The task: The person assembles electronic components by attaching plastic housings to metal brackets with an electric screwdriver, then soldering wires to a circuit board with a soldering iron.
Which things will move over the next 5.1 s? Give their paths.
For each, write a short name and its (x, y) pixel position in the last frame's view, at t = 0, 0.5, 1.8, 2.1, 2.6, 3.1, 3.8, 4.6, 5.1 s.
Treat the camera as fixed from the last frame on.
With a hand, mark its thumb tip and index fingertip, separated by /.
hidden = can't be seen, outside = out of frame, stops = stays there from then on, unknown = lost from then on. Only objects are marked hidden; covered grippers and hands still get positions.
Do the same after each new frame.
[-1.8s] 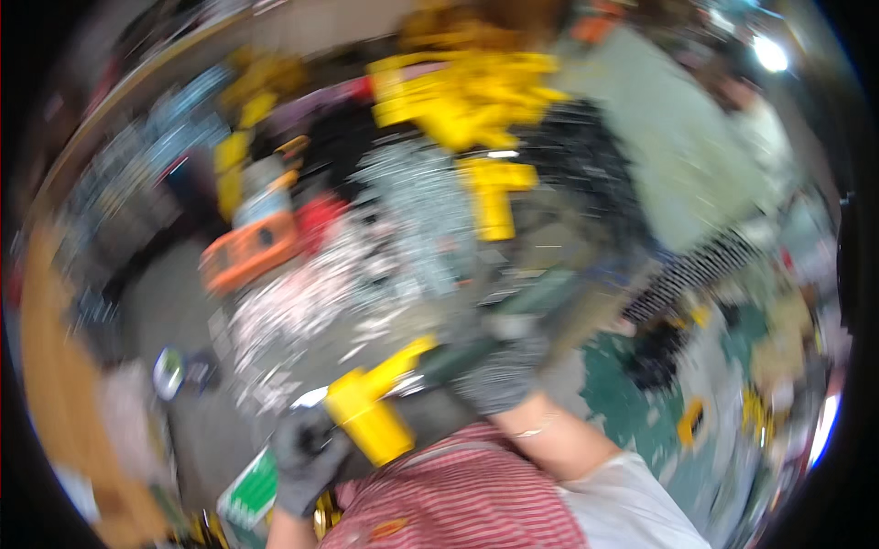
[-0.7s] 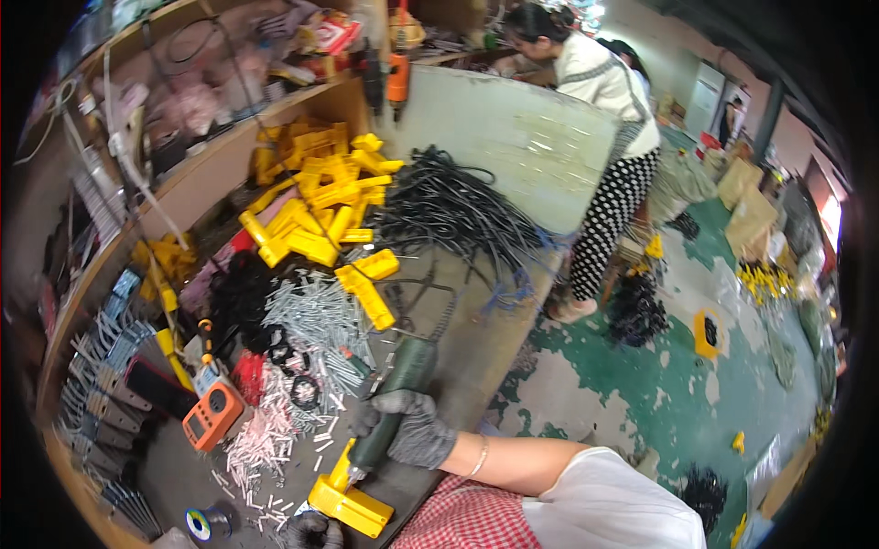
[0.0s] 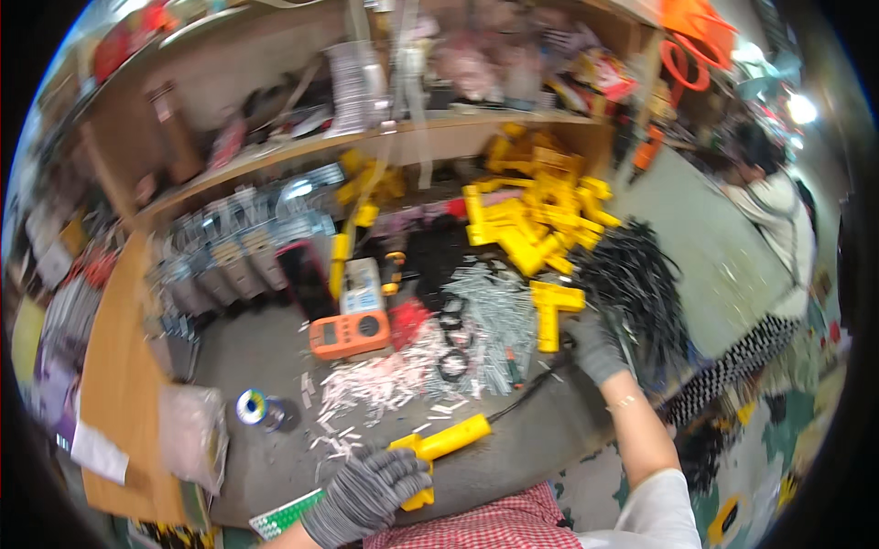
assembled yellow tool with metal plate and cord: (413, 460) (314, 447) (297, 443) (297, 443) (297, 443) (297, 443) (297, 443) (297, 443) (317, 440)
sheet of green dot stickers: (288, 516) (288, 516) (279, 506) (270, 546) (281, 520) (275, 514) (285, 510) (294, 506) (280, 497)
left hand: (408, 492)/(425, 476) (302, 466)/(282, 430) (316, 463)/(316, 469) (263, 530)/(263, 515) (290, 529)/(281, 522) (277, 513)/(278, 503) (280, 507)/(280, 502) (289, 507)/(284, 501) (289, 489)/(258, 467)
right hand: (564, 331)/(562, 321) (359, 328)/(366, 320) (292, 496)/(280, 471) outside (283, 504)/(256, 489) (282, 501)/(268, 488) (293, 507)/(288, 496) (296, 504)/(290, 493) (310, 423)/(306, 418)

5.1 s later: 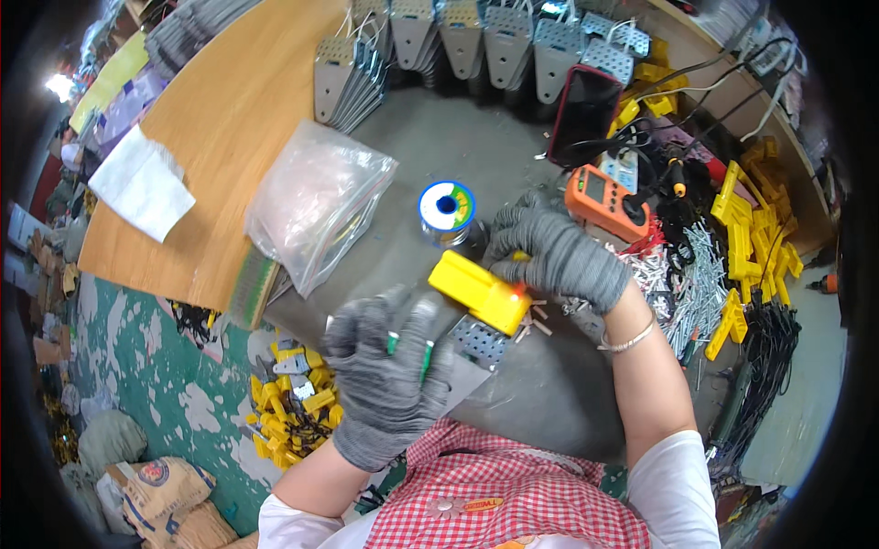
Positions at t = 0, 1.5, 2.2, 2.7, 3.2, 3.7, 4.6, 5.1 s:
sheet of green dot stickers: (396, 346) (417, 362) stops
perforated metal bracket with white wires: hidden hidden (541, 67) (603, 393) (585, 384) (566, 387) (611, 420) (611, 420)
black gasket ring: hidden hidden (605, 405) (636, 397) (612, 387) (582, 410) (599, 421) (599, 421)
yellow T-shaped plastic housing half: hidden hidden hidden (742, 258) (742, 258) (739, 255) (630, 344) (637, 345)
left hand: (428, 347)/(410, 301) (351, 422)/(352, 387) (484, 117)/(510, 98) (610, 421)/(628, 387) (607, 412)/(622, 359) (576, 432)/(601, 389) (586, 361)/(592, 327) (597, 365)/(591, 317)
right hand: (498, 273)/(493, 263) (674, 298)/(683, 287) (599, 410)/(612, 395) (628, 418)/(642, 401) (622, 394)/(646, 354) (713, 255)/(731, 249) (659, 344)/(657, 345) (640, 289)/(638, 288)

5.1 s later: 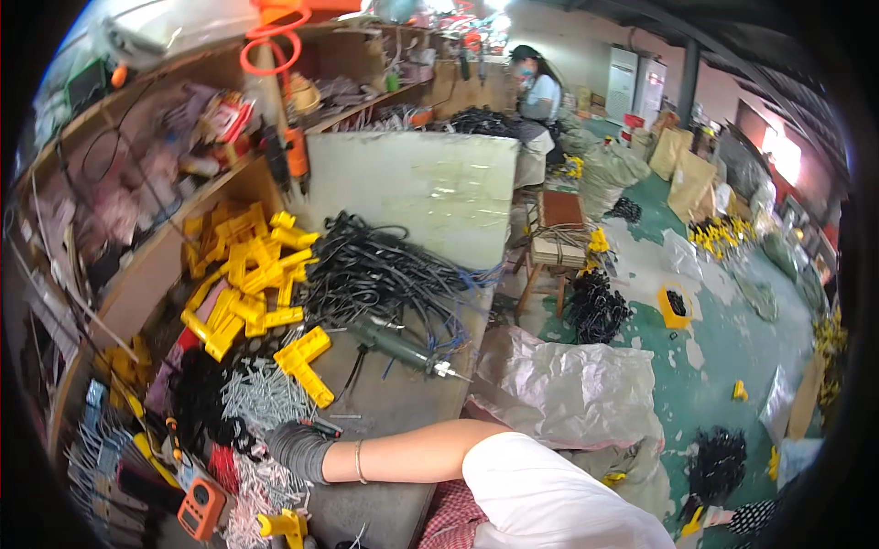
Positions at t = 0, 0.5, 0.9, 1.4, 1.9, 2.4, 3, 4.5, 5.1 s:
dark green electric screwdriver: (396, 347) (396, 347) (396, 347) (396, 347) (396, 347) (396, 347) (396, 347) (380, 400) (362, 440)
yellow T-shaped plastic housing half: (284, 527) (280, 528) (281, 547) (302, 545) (270, 529) (250, 499) (337, 462) (337, 526) (336, 527)
left hand: (317, 539)/(285, 529) (318, 544)/(276, 527) outside/(280, 540) (331, 546)/(308, 541) (313, 539)/(285, 529) (297, 525)/(279, 520) outside/(335, 529) outside/(320, 535) outside/(320, 536)
right hand: (286, 443)/(287, 441) (328, 483)/(323, 476) (316, 521)/(294, 510) (328, 528)/(311, 518) (290, 538)/(287, 527) (283, 530)/(288, 507) (371, 474)/(350, 461) (362, 379)/(360, 384) (354, 415)/(355, 423)

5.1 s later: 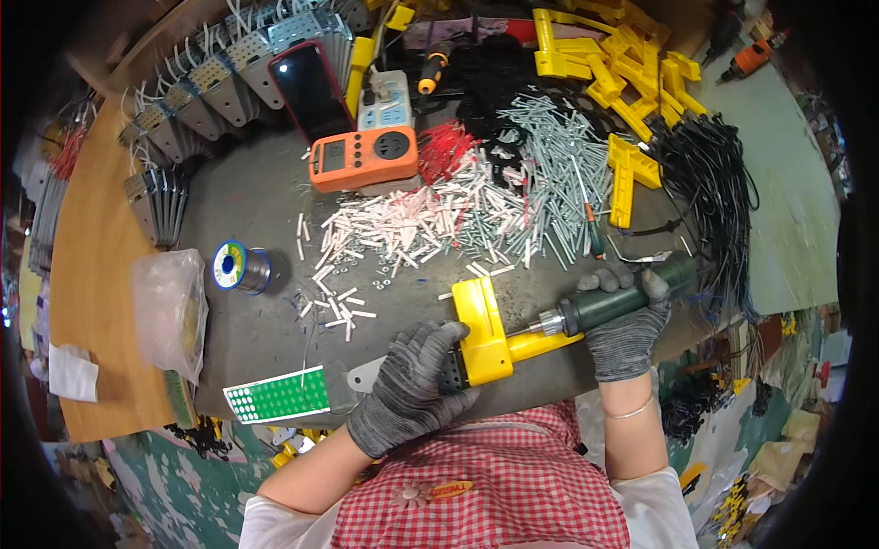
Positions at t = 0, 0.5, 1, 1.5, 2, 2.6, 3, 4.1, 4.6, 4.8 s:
yellow T-shaped plastic housing half: (493, 339) (487, 339) (487, 339) (480, 341) (478, 342) (477, 340) (477, 341) (473, 340) (470, 338) (467, 336)
left hand: (469, 389)/(463, 329) (375, 293)/(376, 276) (380, 299)/(379, 289) (433, 367)/(433, 349) (433, 371)/(433, 351) (438, 367)/(433, 350) stops
right hand: (650, 276)/(635, 280) (653, 272)/(642, 280) (648, 270)/(631, 272) (649, 275)/(631, 270) (651, 275)/(633, 281) (654, 276)/(634, 279) (656, 278)/(635, 283) (656, 276)/(635, 273) (657, 280)/(636, 263) (654, 280)/(635, 258)

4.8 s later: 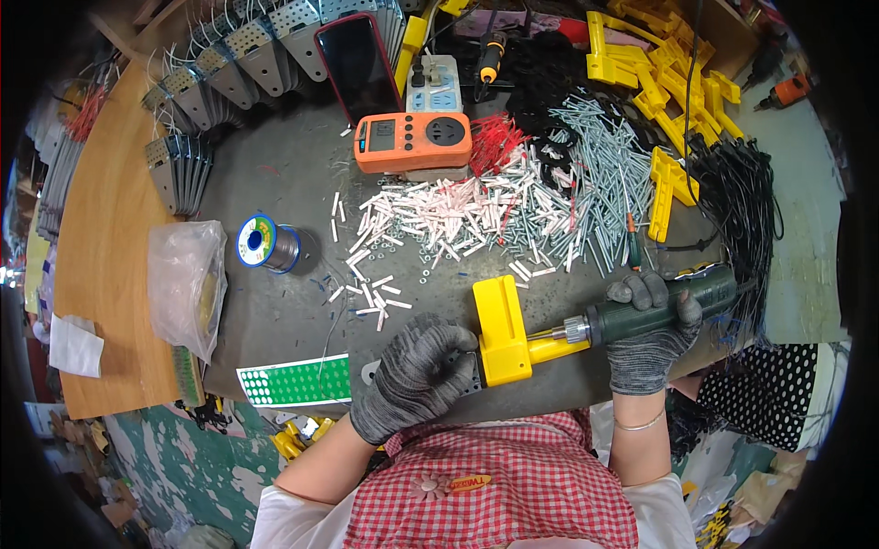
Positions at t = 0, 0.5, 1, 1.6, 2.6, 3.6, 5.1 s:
dark green electric screwdriver: (652, 309) (661, 313) (647, 345) (642, 347) (635, 346) (634, 347) (703, 167)
perforated metal bracket with white wires: (435, 372) (438, 368) (438, 368) (401, 363) (396, 364) (391, 365) (438, 368)
yellow T-shaped plastic housing half: (511, 340) (506, 340) (506, 340) (493, 345) (488, 343) (483, 343) (507, 368)
left hand: (467, 363)/(468, 344) (433, 316)/(431, 295) (434, 371)/(428, 355) (446, 390)/(444, 376) (442, 388)/(444, 378) (446, 392)/(445, 379) (439, 381)/(437, 350)
right hand: (688, 298)/(673, 274) (702, 308)/(686, 283) (685, 334)/(668, 304) (681, 334)/(663, 308) (678, 333)/(659, 311) (679, 336)/(657, 321) (837, 207)/(832, 184)

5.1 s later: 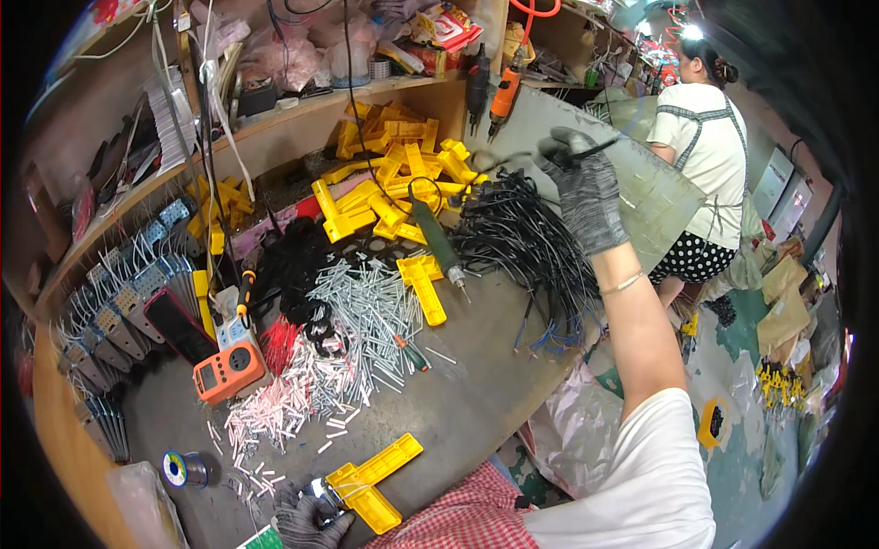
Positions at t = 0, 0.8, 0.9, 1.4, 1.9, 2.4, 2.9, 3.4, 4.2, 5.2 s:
perforated metal bracket with white wires: (313, 502) (294, 509) (290, 515) (273, 504) stops
yellow T-shaped plastic housing half: (368, 484) (362, 490) (362, 496) (349, 495) stops
black power cord: (584, 154) (467, 398) (463, 406) (412, 382) (421, 378) (419, 380) (419, 380) (419, 385) (422, 378) (419, 385)
left hand: (343, 515)/(324, 494) (355, 519)/(332, 511) (358, 528)/(335, 518) (295, 501)/(280, 494) (281, 482)/(273, 473) (319, 473)/(311, 462) (335, 482)/(328, 458) (345, 483)/(340, 464) (372, 472)/(368, 448) (339, 472)/(327, 453)
right hand: (569, 165)/(554, 153) (467, 489)/(460, 487) (469, 496)/(462, 498) (353, 458)/(354, 460) (368, 450)/(371, 448) (349, 451)/(363, 458) (346, 462)/(354, 461) (357, 471)/(359, 469) (354, 436)/(359, 443) (353, 455)/(360, 455)

